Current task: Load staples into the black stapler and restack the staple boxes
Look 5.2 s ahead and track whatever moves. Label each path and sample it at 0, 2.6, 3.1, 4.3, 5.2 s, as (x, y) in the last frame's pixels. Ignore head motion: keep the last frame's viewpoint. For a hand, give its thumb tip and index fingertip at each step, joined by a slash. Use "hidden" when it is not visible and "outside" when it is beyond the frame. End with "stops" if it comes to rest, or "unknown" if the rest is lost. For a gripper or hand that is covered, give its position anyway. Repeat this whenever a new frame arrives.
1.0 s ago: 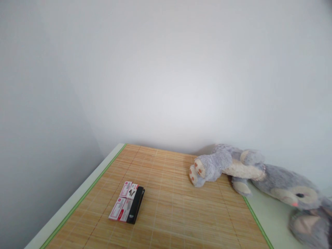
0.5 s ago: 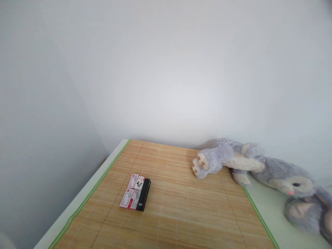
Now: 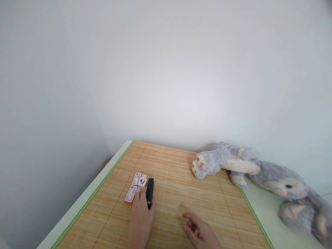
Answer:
black stapler: (150, 192) (194, 201) stops
red and white staple box with gray picture: (139, 191) (185, 227) (186, 224) (186, 220) (186, 220)
left hand: (151, 197)/(150, 187) (183, 226)/(184, 220) (185, 238)/(184, 219) (179, 230)/(177, 218) (174, 207)/(174, 199)
right hand: (184, 221)/(181, 211) (198, 228)/(192, 234) (196, 225)/(195, 223) (195, 217)/(194, 220) (194, 226)/(189, 222)

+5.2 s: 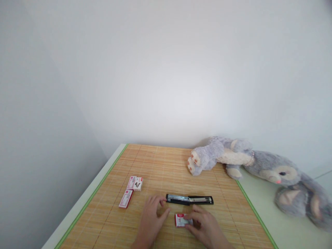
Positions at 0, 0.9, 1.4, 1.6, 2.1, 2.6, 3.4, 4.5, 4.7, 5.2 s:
black stapler: (189, 200) (189, 199) (186, 201) (190, 201) (177, 198) (186, 197) (183, 205) stops
red and white staple box with gray picture: (182, 220) (181, 217) (181, 217) (181, 217) (181, 217) (183, 220) (175, 212) stops
red and white staple box: (126, 199) (126, 199) (126, 199) (126, 199) (126, 199) (126, 199) (126, 199) (173, 210) (177, 211) (176, 216)
red and white staple box: (131, 183) (131, 183) (131, 183) (131, 183) (131, 183) (131, 183) (131, 183) (131, 183) (131, 183) (127, 188)
left hand: (169, 209)/(169, 200) (172, 208)/(172, 198) (172, 207)/(172, 198) (172, 207)/(172, 198) (172, 208)/(172, 198) (170, 232)/(188, 220) (165, 209)/(165, 194) (177, 228)/(176, 200) (183, 229)/(182, 201) (125, 195)/(127, 181)
right hand: (189, 226)/(185, 223) (180, 201)/(178, 200) (192, 204)/(186, 194) (208, 206)/(203, 198) (181, 201)/(181, 200) (186, 199)/(188, 198) (186, 204)/(183, 203) (189, 205)/(184, 202) stops

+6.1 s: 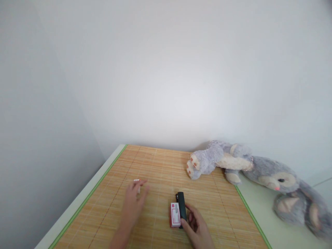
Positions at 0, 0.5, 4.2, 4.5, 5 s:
black stapler: (182, 208) (183, 211) (226, 210) stops
small white box with black clip picture: (136, 184) (174, 197) (213, 198) stops
left hand: (148, 189)/(146, 182) (174, 193)/(173, 194) (169, 212)/(174, 196) (163, 215)/(164, 195) (164, 216)/(164, 195)
right hand: (183, 220)/(185, 206) (180, 229)/(179, 201) (186, 236)/(186, 219) (180, 222)/(183, 204) (180, 222)/(183, 204)

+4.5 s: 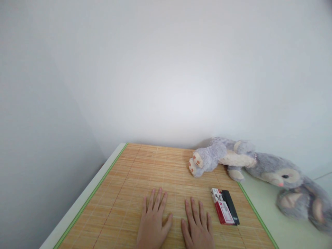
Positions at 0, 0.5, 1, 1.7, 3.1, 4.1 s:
left hand: (167, 214)/(167, 194) (168, 214)/(168, 193) (167, 214)/(167, 193) (165, 215)/(167, 195) (172, 218)/(172, 198) (173, 219)/(175, 199)

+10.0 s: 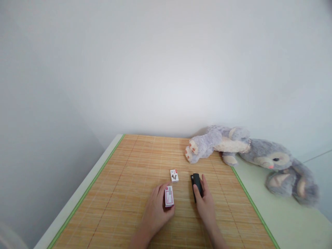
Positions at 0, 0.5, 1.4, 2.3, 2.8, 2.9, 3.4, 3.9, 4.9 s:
black stapler: (197, 187) (197, 186) (196, 186) (177, 188) (184, 188) (185, 188) stops
red and white staple box with gray picture: (169, 206) (164, 194) (165, 195) (173, 203) (172, 202) (172, 202) (178, 203) (177, 205) (169, 200)
red and white staple box: (169, 202) (152, 185) (154, 172) stops
red and white staple box: (169, 196) (152, 181) (146, 187) stops
left hand: (171, 204)/(171, 184) (155, 185)/(152, 174) (168, 200)/(166, 188) (173, 209)/(175, 195) (171, 212)/(168, 192) (170, 215)/(167, 193) (174, 216)/(174, 202) (170, 214)/(174, 201) (171, 209)/(164, 183)
right hand: (195, 185)/(202, 175) (196, 187)/(202, 177) (195, 187)/(199, 178) (176, 193)/(174, 187) (204, 188)/(202, 182) (206, 192)/(203, 185) (184, 202)/(182, 204) (186, 206)/(186, 203) (168, 184)/(168, 186)

